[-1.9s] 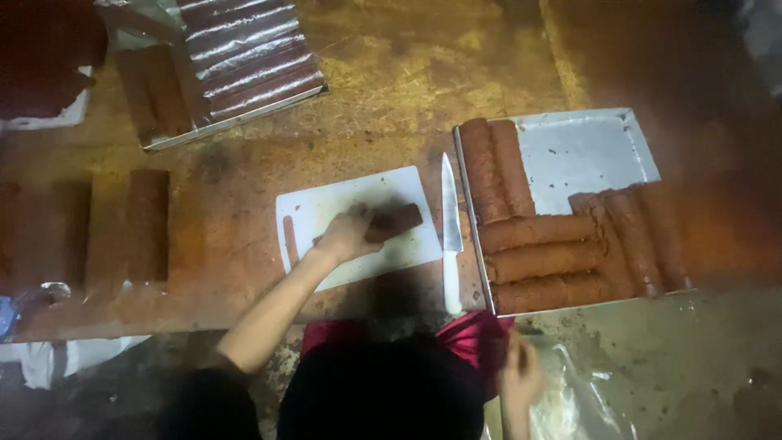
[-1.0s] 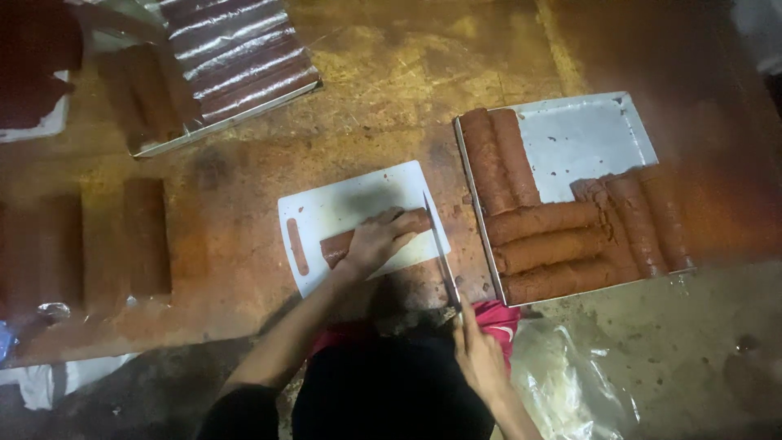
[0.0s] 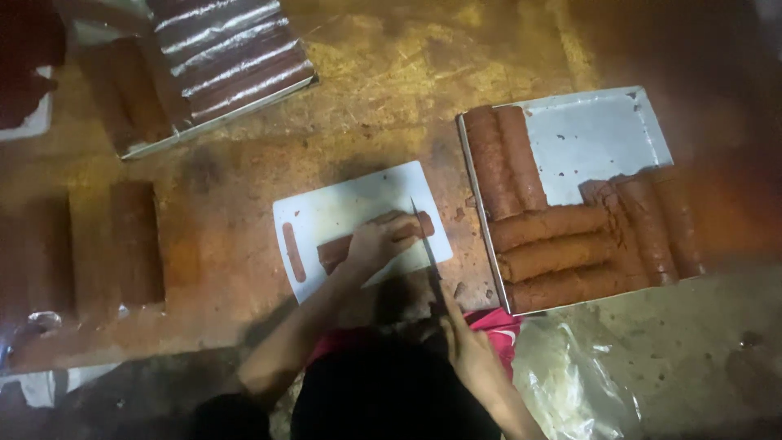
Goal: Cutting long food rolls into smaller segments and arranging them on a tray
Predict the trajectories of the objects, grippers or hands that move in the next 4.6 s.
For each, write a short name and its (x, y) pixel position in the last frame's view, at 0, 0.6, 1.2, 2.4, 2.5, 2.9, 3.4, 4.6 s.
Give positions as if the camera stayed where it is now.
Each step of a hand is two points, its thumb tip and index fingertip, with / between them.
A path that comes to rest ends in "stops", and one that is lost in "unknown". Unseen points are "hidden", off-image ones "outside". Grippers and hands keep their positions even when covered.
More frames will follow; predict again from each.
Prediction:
white-handled kitchen knife: (436, 275) (435, 299) (429, 285) (435, 314) (443, 314) (420, 293) (400, 258) (386, 229)
left hand: (413, 240)/(415, 234) (412, 242)/(414, 224) (406, 244)/(404, 229) (394, 251)/(397, 230) (395, 251)/(398, 231) (396, 247)/(394, 233) (396, 244)/(393, 227) (388, 246)/(384, 230)
right hand: (441, 323)/(443, 287) (449, 349)/(447, 308) (439, 341)/(438, 298) (446, 365)/(445, 318) (456, 372)/(452, 324) (433, 353)/(432, 305) (410, 311)/(410, 270) (389, 279)/(388, 238)

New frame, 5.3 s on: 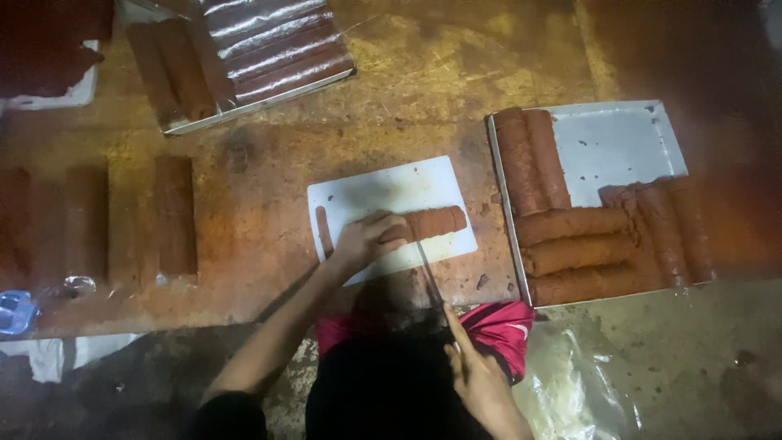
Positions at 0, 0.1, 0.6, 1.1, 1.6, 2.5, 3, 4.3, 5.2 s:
white-handled kitchen knife: (439, 296) (431, 290) (398, 214) (435, 308) (394, 233) (411, 292) (375, 226) (363, 228) (483, 217)
left hand: (402, 243)/(402, 227) (402, 242)/(402, 226) (405, 239)/(401, 220) (392, 249)/(391, 226) (391, 246)/(389, 228) (373, 250)/(381, 239) (378, 249)/(375, 228) (365, 259)/(348, 224) (376, 266)/(368, 224)
right hand: (451, 354)/(450, 309) (443, 347)/(443, 304) (400, 265)/(403, 224) (446, 364)/(448, 320) (404, 286)/(403, 247) (423, 349)/(423, 304) (382, 266)/(378, 228) (370, 264)/(363, 226) (469, 270)/(477, 232)

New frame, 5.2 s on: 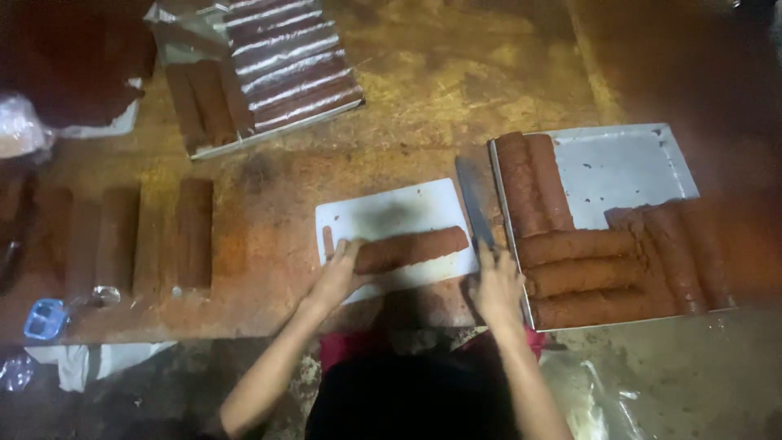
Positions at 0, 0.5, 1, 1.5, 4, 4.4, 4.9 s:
white-handled kitchen knife: (484, 235) (485, 239) (485, 239) (485, 239) (485, 239) (481, 234) (485, 284)
brown cake roll: (409, 249) (542, 188) (561, 180) (573, 176) stops
brown cake roll: (194, 233) (194, 233) (194, 233) (194, 233) (395, 247) (400, 244) (399, 242)
left hand: (378, 280)/(371, 239) (502, 169)/(518, 143) (561, 153)/(567, 149) (471, 173)/(507, 139) (411, 266)/(404, 230) (422, 258)/(410, 227) (439, 246)/(441, 226)
right hand: (472, 288)/(479, 250) (542, 225)/(593, 199) (562, 225)/(578, 231) (476, 265)/(470, 276) unknown

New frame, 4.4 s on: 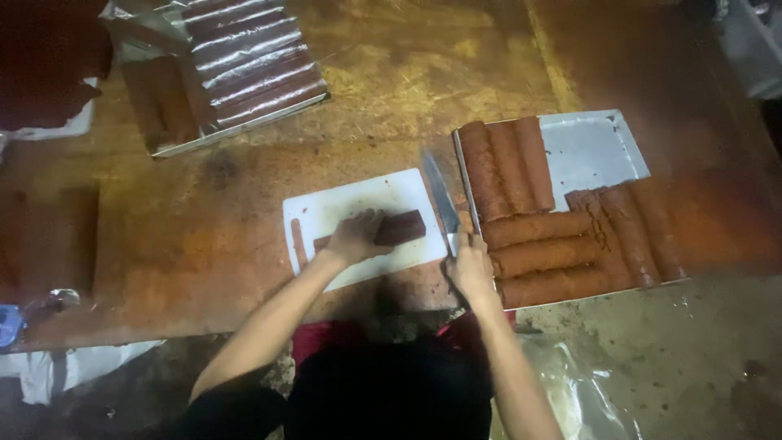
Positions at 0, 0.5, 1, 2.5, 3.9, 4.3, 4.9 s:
white-handled kitchen knife: (448, 222) (451, 268) (428, 276) (397, 226) (380, 216) (413, 304) (369, 216)
left hand: (393, 249)/(380, 219) (407, 235)/(408, 215) (407, 235)/(407, 222) (397, 237)/(396, 223) (385, 236)/(386, 223) (377, 243)/(377, 225) (376, 241)/(374, 227)
right hand: (449, 260)/(461, 237) (450, 295)/(453, 277) (434, 334)/(439, 297) (403, 274)/(407, 238) (387, 266)/(389, 231) (423, 361)/(429, 320) (374, 266)/(378, 226)

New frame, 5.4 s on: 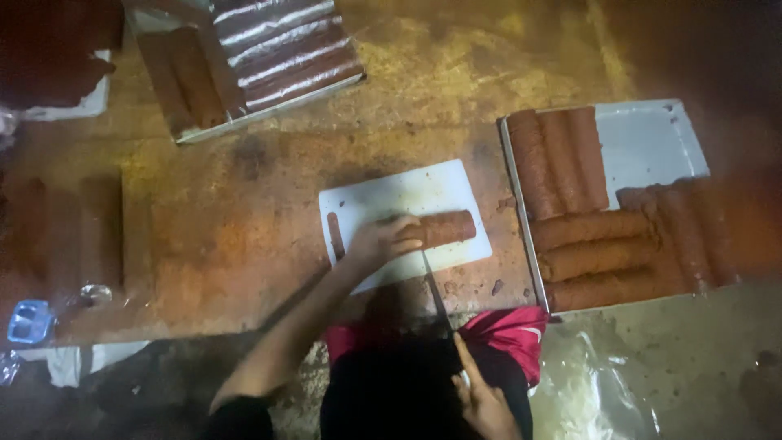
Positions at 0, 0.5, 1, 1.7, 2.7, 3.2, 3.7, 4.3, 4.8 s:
white-handled kitchen knife: (445, 318) (447, 301) (407, 219) (445, 305) (434, 322) (410, 284) (403, 280) (405, 296) (386, 276)
left hand: (417, 247)/(415, 228) (414, 249)/(413, 232) (412, 250)/(409, 228) (402, 255)/(404, 235) (383, 254)/(397, 237) (390, 262)/(388, 248) (390, 258)/(388, 246) (361, 284)/(378, 259) (377, 264)/(374, 245)
right hand: (456, 381)/(460, 337) (460, 358)/(460, 314) (413, 265)/(412, 228) (456, 364)/(455, 319) (446, 374)/(444, 328) (424, 344)/(422, 298) (410, 332)/(411, 293) (417, 352)/(415, 309) (390, 315)/(388, 277)

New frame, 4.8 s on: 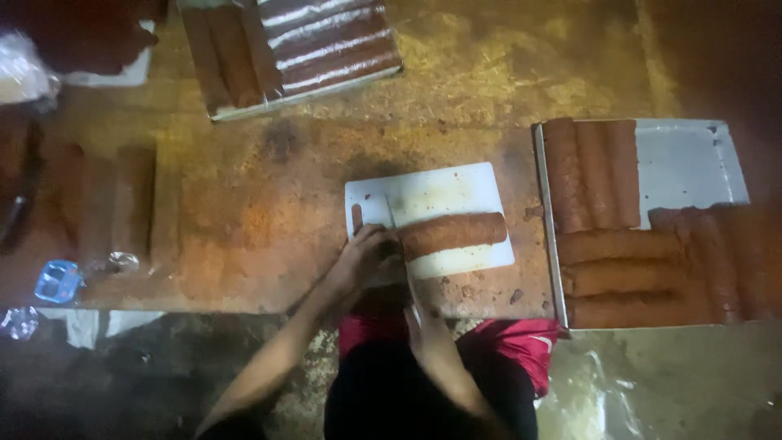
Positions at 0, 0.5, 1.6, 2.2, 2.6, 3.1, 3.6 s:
white-handled kitchen knife: (406, 269) (522, 271) (516, 228) stops
brown cake roll: (439, 235) (445, 236) (687, 191) (695, 196) stops
brown cake roll: (133, 207) (133, 207) (133, 207) (133, 207) (129, 202) (250, 186) (424, 217)
left hand: (398, 256)/(399, 236) (411, 281)/(412, 227) (639, 202)/(649, 189) (413, 159)/(399, 132) (142, 229)/(104, 216) (263, 237)/(263, 224) (460, 260)/(435, 227)
right hand: (406, 308)/(408, 270) (512, 299)/(525, 276) (738, 207)/(737, 173) (714, 284)/(741, 251) (568, 358)/(566, 341) (411, 281)/(402, 269) (452, 250)/(443, 236)

